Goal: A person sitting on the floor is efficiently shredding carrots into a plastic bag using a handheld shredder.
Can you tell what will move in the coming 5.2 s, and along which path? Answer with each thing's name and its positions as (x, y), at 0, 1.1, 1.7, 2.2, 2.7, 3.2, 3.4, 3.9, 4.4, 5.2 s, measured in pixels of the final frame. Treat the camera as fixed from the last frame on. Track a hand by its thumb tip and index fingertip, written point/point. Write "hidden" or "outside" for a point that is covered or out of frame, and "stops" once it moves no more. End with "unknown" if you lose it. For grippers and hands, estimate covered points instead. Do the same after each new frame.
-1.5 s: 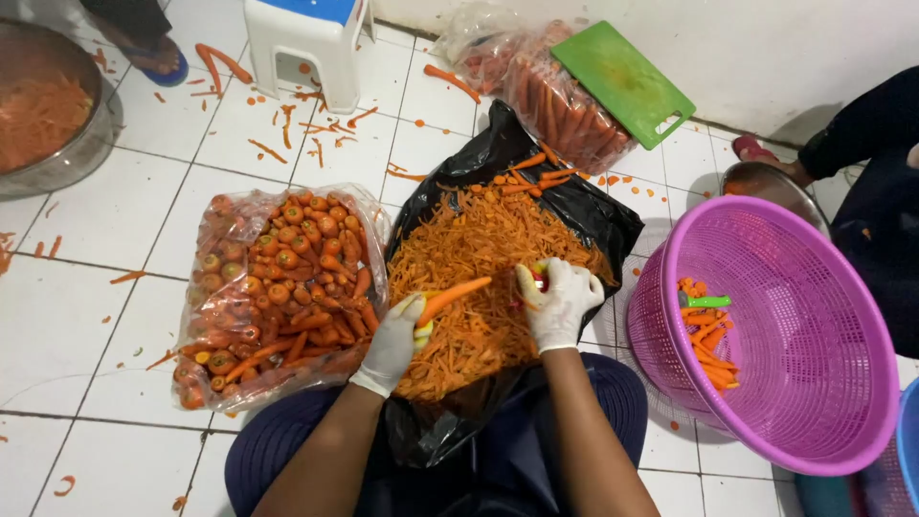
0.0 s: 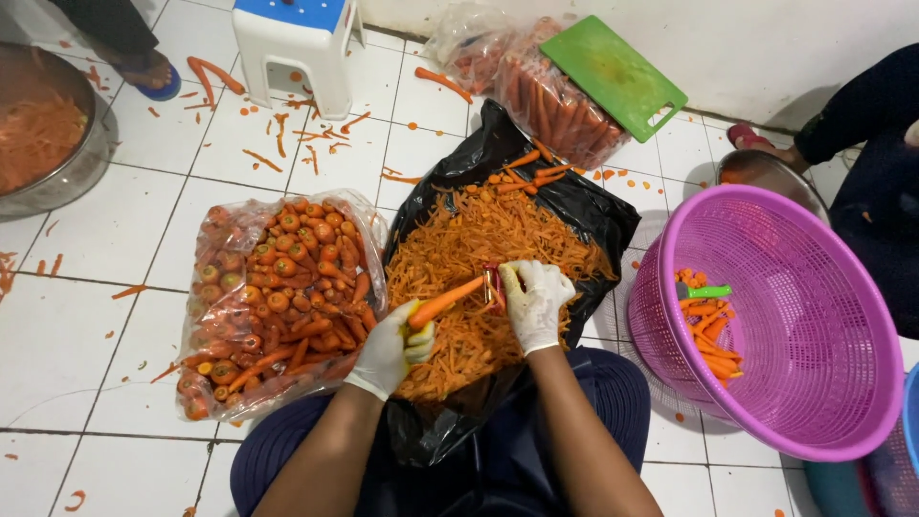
tapered orange carrot: (445, 300) (447, 311) (426, 318) (446, 301) (449, 308) (450, 309) (445, 304) (429, 323) (449, 294) (466, 310)
red handheld peeler: (495, 290) (495, 290) (449, 304) (503, 290) (491, 299) (492, 289) (524, 293) (461, 307) (526, 292) (502, 340)
left hand: (414, 289)/(422, 322) (437, 307)/(440, 315) (420, 294)/(403, 336) (416, 295)/(430, 308) (437, 306)/(443, 313) (430, 311)/(440, 306) (418, 299)/(438, 312) (424, 300)/(414, 331) (424, 292)/(433, 297) (435, 310)/(436, 293)
right hand: (497, 268)/(503, 273) (468, 283)/(491, 282) (427, 304)/(453, 299) (502, 268)/(512, 274) (485, 278)/(499, 285) (477, 273)/(499, 281) (514, 270)/(536, 275) (433, 303)/(462, 298) (528, 269)/(543, 283) (488, 312)/(478, 302)

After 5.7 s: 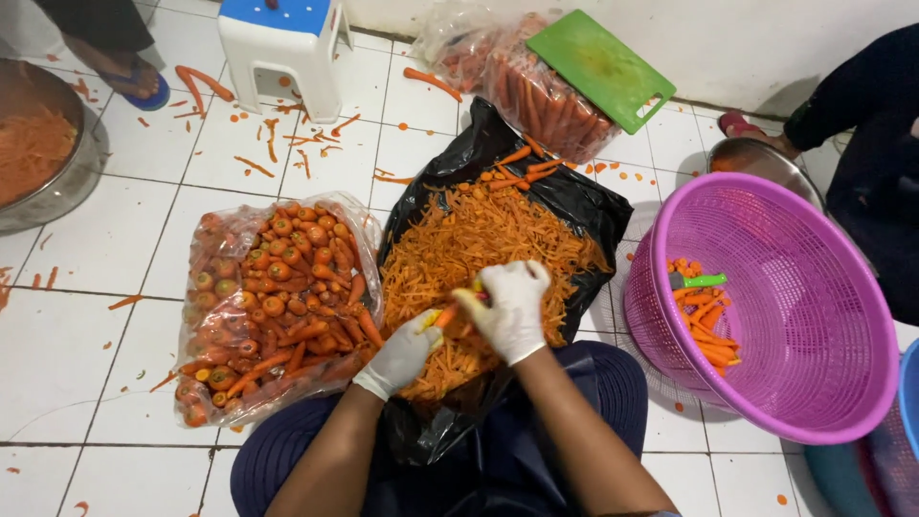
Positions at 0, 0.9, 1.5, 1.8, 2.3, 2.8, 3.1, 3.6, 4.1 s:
red handheld peeler: (478, 299) (458, 300) (500, 286) (488, 284) (479, 285) (516, 279) (467, 296) (472, 315) (473, 289)
left hand: (439, 329)/(435, 313) (447, 332)/(451, 319) (447, 326)/(452, 321) (446, 330)/(442, 316) (436, 332)/(432, 317) (435, 330)/(426, 318) (441, 329)/(429, 318) (439, 325)/(435, 320) (440, 319)/(440, 316)
right hand: (450, 295)/(479, 294) (430, 303)/(454, 296) (468, 276)/(490, 280) (463, 282)/(486, 283) (451, 283)/(479, 285) (487, 269)/(515, 278) (436, 294)/(464, 293) (466, 290)/(474, 307) (448, 285)/(472, 288)

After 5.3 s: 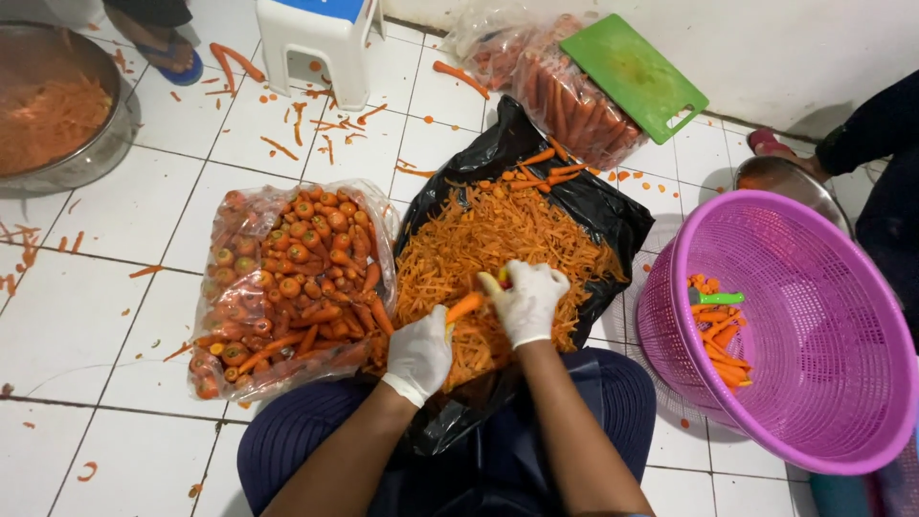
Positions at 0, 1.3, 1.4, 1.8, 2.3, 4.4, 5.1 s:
red handheld peeler: (504, 283) (512, 281) (507, 296) (485, 314) (488, 305) (727, 326) (508, 310)
left hand: (451, 328)/(442, 317) (445, 323)/(445, 318) (453, 326)/(446, 313) (461, 320)/(455, 302) (465, 316)/(464, 304) (276, 298)/(269, 286) (370, 286)/(370, 274)
right hand: (477, 277)/(505, 285) (484, 276)/(510, 284) (503, 273)/(517, 288) (481, 281)/(493, 301) (481, 272)/(499, 291) (714, 301)/(703, 311) (517, 290)/(513, 293)

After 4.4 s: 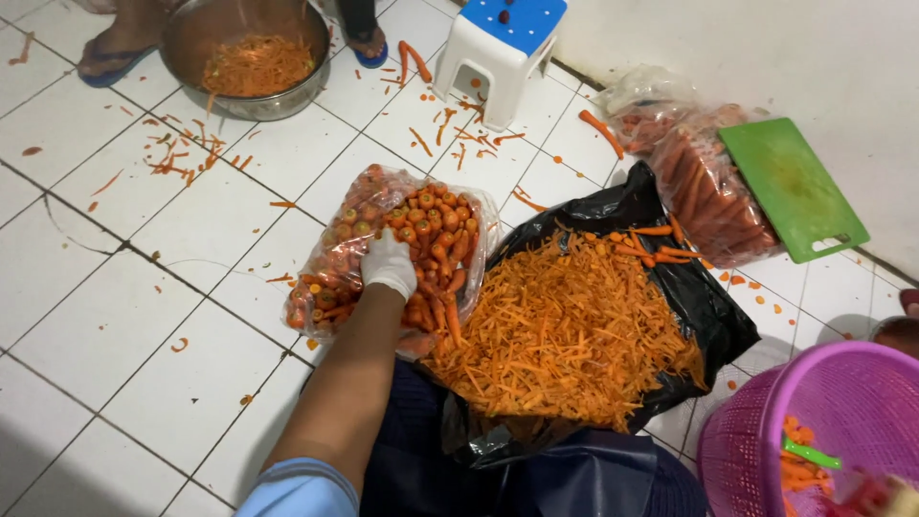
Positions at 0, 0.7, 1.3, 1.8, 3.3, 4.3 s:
red handheld peeler: (862, 497) (610, 370) (608, 362) (670, 312) (610, 367) (579, 348)
thin orange carrot: hidden (518, 290) (537, 334) (696, 242) stops
left hand: (398, 269)/(395, 256) (491, 294)/(492, 282) (536, 329)/(541, 326) (522, 321)/(520, 315) (404, 231)/(408, 203) (545, 347)/(532, 334)
right hand: (854, 463)/(833, 467) (627, 355)/(622, 356) (611, 342)/(605, 332) (681, 294)/(671, 297) (620, 355)/(620, 359) (572, 336)/(590, 342)

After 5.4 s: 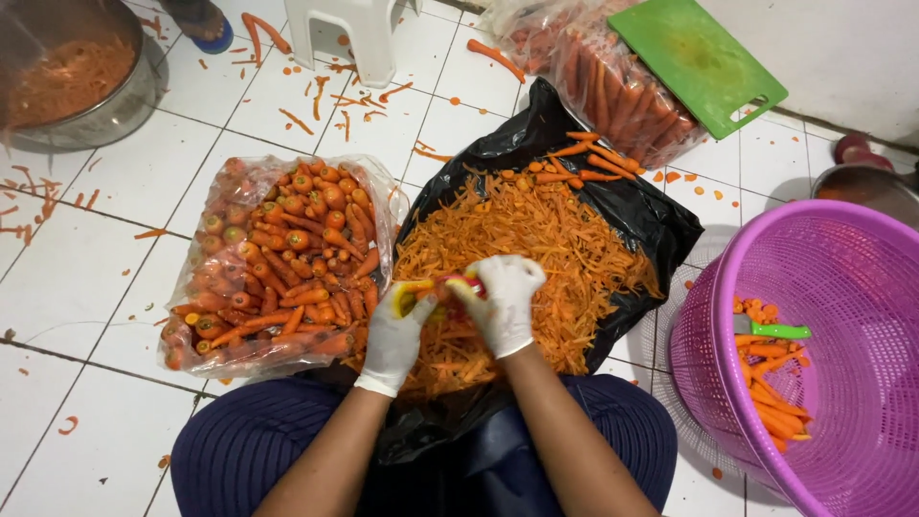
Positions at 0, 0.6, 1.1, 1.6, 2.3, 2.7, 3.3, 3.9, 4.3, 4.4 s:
red handheld peeler: (458, 287) (464, 287) (514, 272) (504, 276) (514, 270) (487, 280) (457, 289) (514, 277) (466, 290) (514, 269)
tapered orange carrot: (428, 290) (432, 291) (453, 282) (448, 279) (432, 279) (439, 278) (423, 292) (449, 286) (427, 296) (448, 289)
left hand: (443, 296)/(432, 286) (445, 299)/(436, 283) (436, 293)/(431, 277) (425, 291)/(419, 277) (406, 292)/(409, 269) (418, 286)/(416, 272) (428, 292)/(427, 283) (429, 297)/(430, 283) (434, 298)/(432, 285) (424, 295)/(427, 282)
right hand: (445, 280)/(469, 278) (447, 283)/(469, 278) (502, 254)/(525, 257) (499, 257)/(519, 258) (517, 248)/(531, 258) (493, 266)/(485, 266) (438, 284)/(466, 273) (499, 258)/(520, 269) (443, 281)/(476, 285) (491, 255)/(521, 269)

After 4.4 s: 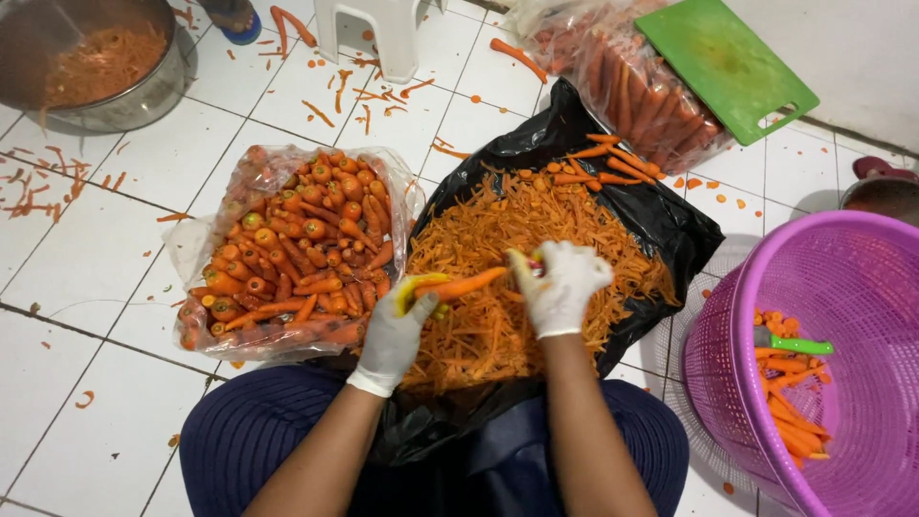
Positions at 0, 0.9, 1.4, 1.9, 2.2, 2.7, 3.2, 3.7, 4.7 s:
red handheld peeler: (528, 267) (537, 276) (511, 276) (489, 290) (542, 274) (488, 349) (500, 294) (504, 285) (499, 279)
tapered orange carrot: (461, 284) (456, 282) (455, 289) (447, 300) (463, 285) (417, 299) (445, 308) (454, 300) (457, 301)
left hand: (437, 289)/(441, 277) (439, 295)/(441, 278) (448, 303)/(447, 276) (450, 316)/(449, 269) (447, 309)/(448, 274) (411, 277)/(418, 261) (440, 306)/(447, 299) (457, 313)/(449, 307) (451, 320)/(440, 308)
right hand: (506, 253)/(536, 268) (532, 253)/(556, 268) (486, 265)/(517, 272) (462, 277)/(494, 281) (542, 247)/(558, 265) (472, 313)/(475, 326) (477, 275)/(504, 282) stops

